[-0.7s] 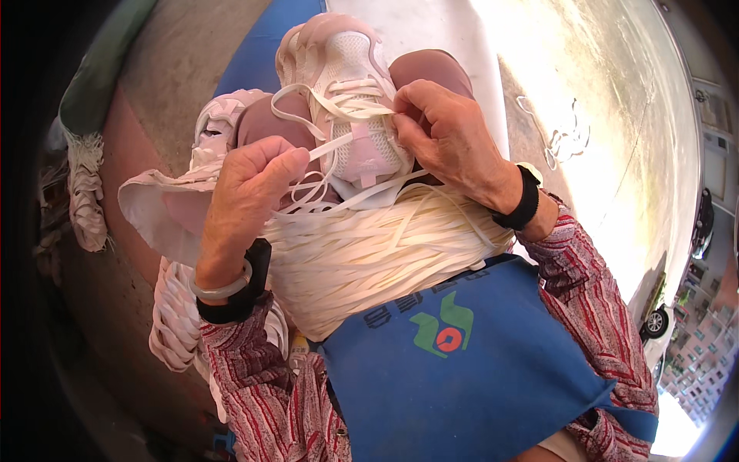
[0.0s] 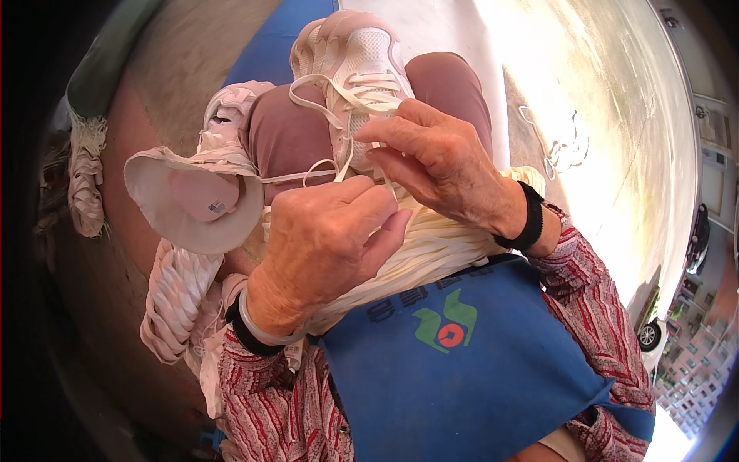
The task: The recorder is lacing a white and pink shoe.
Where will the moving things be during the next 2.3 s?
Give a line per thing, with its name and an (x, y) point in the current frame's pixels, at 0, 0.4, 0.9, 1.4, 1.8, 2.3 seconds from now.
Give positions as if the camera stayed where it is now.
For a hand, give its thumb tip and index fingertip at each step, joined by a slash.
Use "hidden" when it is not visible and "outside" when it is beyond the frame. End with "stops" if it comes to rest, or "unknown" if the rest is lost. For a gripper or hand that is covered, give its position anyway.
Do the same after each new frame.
white flat shoelace: (344, 115) (342, 115) (361, 133) (372, 133) (392, 125) (387, 125)
left hand: (391, 213)/(378, 216) (397, 229)/(382, 233) (295, 204)/(288, 236) (113, 270)/(126, 280) (212, 177)/(231, 171) (345, 136)/(328, 140)
right hand: (378, 160)/(364, 143) (361, 187)/(342, 176) (491, 114)/(482, 177) (626, 112)/(602, 103) (566, 123)/(534, 141) (519, 87)/(475, 98)

